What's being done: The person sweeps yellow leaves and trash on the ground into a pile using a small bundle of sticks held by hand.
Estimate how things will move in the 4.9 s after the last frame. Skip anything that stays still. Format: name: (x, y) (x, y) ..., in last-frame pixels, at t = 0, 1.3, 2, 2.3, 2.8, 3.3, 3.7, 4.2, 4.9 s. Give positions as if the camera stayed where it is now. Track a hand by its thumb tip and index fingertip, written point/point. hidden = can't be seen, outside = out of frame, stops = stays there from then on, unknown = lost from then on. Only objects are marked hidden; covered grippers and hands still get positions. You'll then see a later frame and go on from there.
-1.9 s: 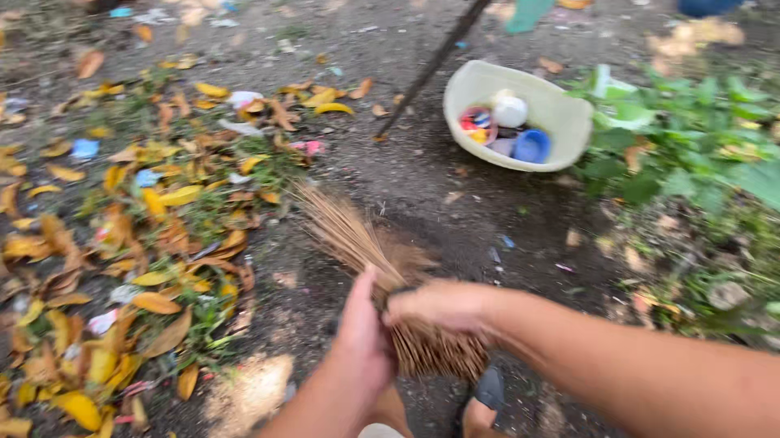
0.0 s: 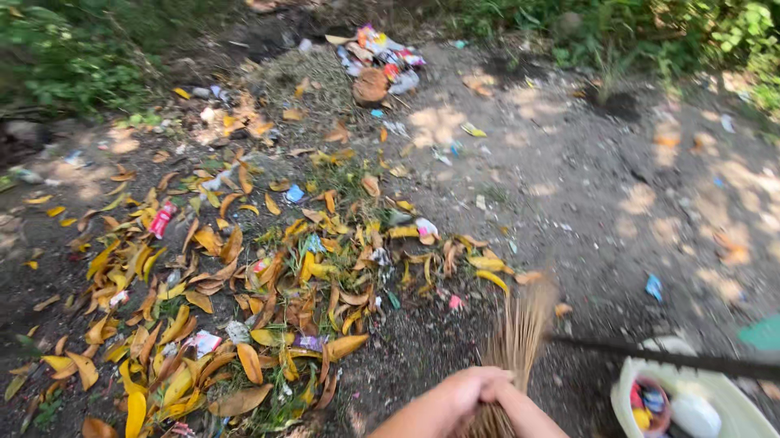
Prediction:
stick broom: (509, 359) outside hidden hidden outside outside (411, 340) (425, 263) (460, 339)
pile of yellow leaves and wrappers: (244, 292) (244, 292) (244, 292) (244, 292) (244, 292) (244, 292) (306, 276) (297, 259) (354, 227)
left hand: (482, 367)/(482, 381) outside unknown

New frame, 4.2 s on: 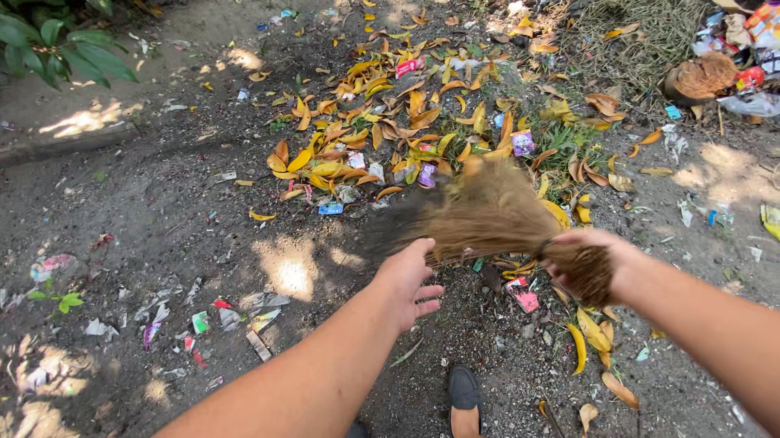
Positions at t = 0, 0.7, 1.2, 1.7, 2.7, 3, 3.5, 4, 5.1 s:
stick broom: (512, 234) (454, 288) (522, 237) (562, 221) (329, 117) (177, 154) (245, 145) (204, 187) (339, 50)
white and red square packet: hidden hidden hidden hidden (257, 110) (398, 124) stops
pile of yellow leaves and wrappers: (439, 146) (471, 134) (458, 127) (428, 121) (326, 70) (280, 60) (269, 79) (273, 73) outside
left hand: (431, 243)/(424, 253) (407, 259)/(415, 272) (431, 263)/(426, 279) (392, 260)/(390, 274) (324, 146)/(332, 154) (200, 148)/(220, 160) (234, 173)/(245, 179) (243, 183)/(250, 187) (336, 71)/(343, 79)
right hand: (557, 237)/(548, 253) (497, 277)/(483, 299) (522, 270)/(521, 281) (547, 253)/(546, 262) (298, 141)/(304, 153) (192, 153)/(190, 172) (221, 180)/(261, 186) (215, 189)/(212, 208) (319, 67)/(328, 84)

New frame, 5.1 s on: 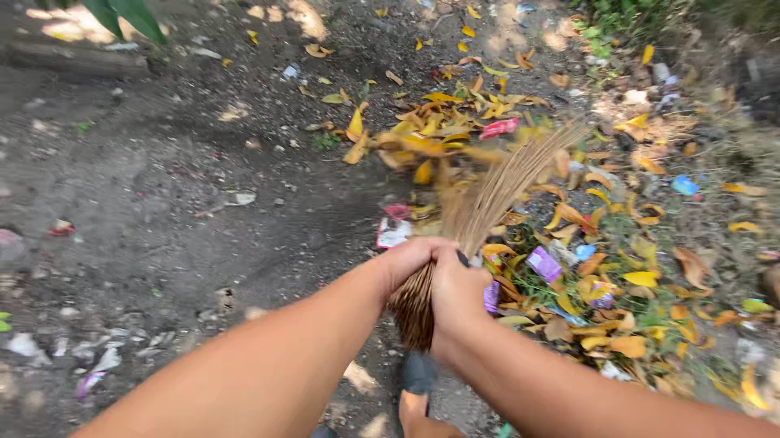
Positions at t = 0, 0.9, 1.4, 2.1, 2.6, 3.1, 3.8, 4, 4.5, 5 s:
stick broom: (475, 225) (499, 310) (563, 424) outside outside (296, 267) (294, 78) (165, 86) (460, 55) outside
pile of yellow leaves and wrappers: (548, 213) (640, 274) (590, 313) (726, 416) (724, 383) (582, 233) (439, 65) outside (513, 37) outside
left hand: (454, 245)/(462, 267) (490, 359)/(490, 348) outside outside outside (272, 266)/(280, 287) (214, 144)/(235, 179) (189, 74)/(222, 124) (328, 18)/(333, 56) (338, 5)/(350, 43)
right hand: (439, 251)/(437, 266) (501, 358)/(487, 364) outside outside outside (335, 274)/(324, 298) (280, 104)/(260, 124) (179, 68)/(156, 96) (471, 52)/(467, 59) (364, 4)/(358, 10)

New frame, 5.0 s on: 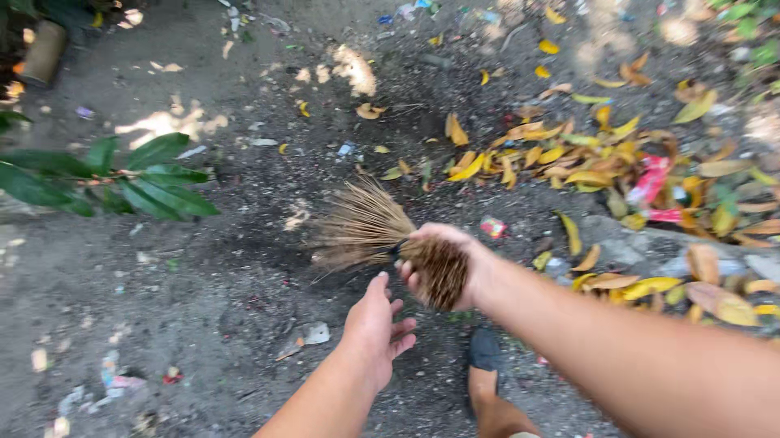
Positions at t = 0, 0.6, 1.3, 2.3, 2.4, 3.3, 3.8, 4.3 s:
stick broom: (388, 241) (443, 183) (477, 97) (386, 80) (376, 90) (414, 94) (295, 52) (377, 67)
pile of yellow leaves and wrappers: (634, 195) (612, 144) (552, 121) (565, 94) stops
left hand: (383, 274)/(403, 285) (387, 255)/(399, 273) (318, 177)/(331, 191) (338, 120)/(350, 141) (340, 115)/(350, 134) (442, 84)/(449, 100) (308, 61)/(325, 72) (383, 81)/(382, 90)
right hand: (416, 237)/(408, 255) (415, 221)/(405, 244) (418, 119)/(416, 127) (380, 93)/(376, 112) (399, 86)/(392, 94) (427, 100)/(408, 106) (301, 68)/(292, 86) (357, 63)/(341, 69)

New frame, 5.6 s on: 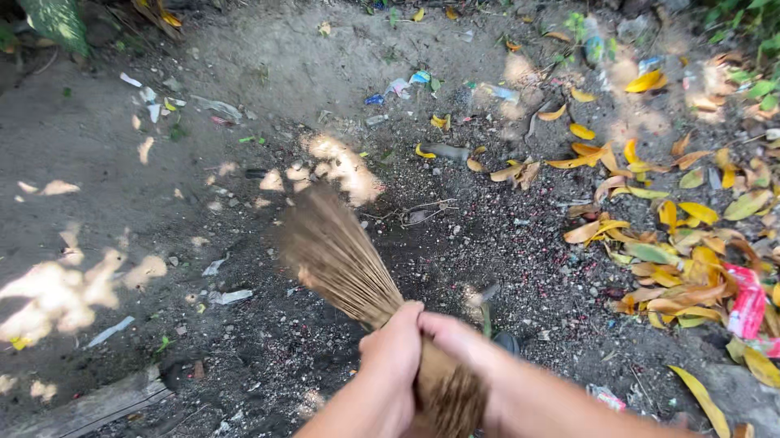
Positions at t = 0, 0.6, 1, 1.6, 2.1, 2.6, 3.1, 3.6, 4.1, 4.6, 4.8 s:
stick broom: (372, 298) (491, 304) (759, 253) outside outside outside (460, 6) (517, 174) (527, 152) (576, 182) (514, 162)
left hand: (417, 302)/(421, 327) (537, 324)/(530, 339) (720, 292)/(727, 321) outside outside outside outside/(509, 32) (546, 191)/(553, 214) (526, 177)/(533, 205) (554, 203)/(529, 207) (522, 188)/(499, 196)
right hand: (417, 310)/(397, 334) (552, 337)/(531, 356) (693, 299)/(696, 317) unknown

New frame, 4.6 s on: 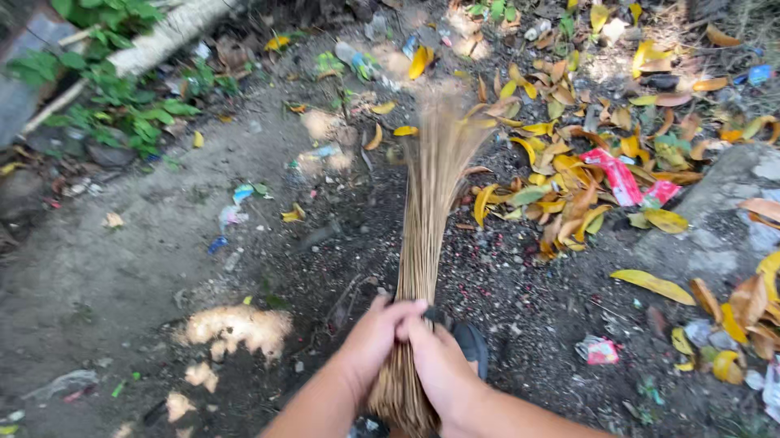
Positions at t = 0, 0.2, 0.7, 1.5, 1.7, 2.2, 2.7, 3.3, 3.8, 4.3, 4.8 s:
stick broom: (420, 262) (358, 280) (346, 217) (426, 124) (278, 137) (320, 86) (115, 142) outside outside outside outside
clear plastic bottle with blue label: (356, 60) (356, 60) (356, 60) (356, 60) (356, 60) (356, 60) (356, 60) (329, 34) (297, 3) outside outside
pile of yellow leaves and wrappers: (579, 176) (579, 176) (579, 176) (561, 153) (480, 87) stops
left hand: (416, 301)/(405, 304) (382, 302)/(374, 310) (348, 265)/(348, 259) (403, 161)/(405, 167) (297, 172)/(285, 183) (308, 112)/(317, 126) (148, 168)/(161, 164) outside outside outside/(233, 5) outside
right hand: (408, 321)/(395, 330) (386, 319)/(375, 332) (329, 282)/(305, 296) (393, 170)/(385, 188) (318, 187)/(313, 199) (301, 120)/(298, 144) (129, 119)/(131, 144) outside/(172, 4) outside outside outside

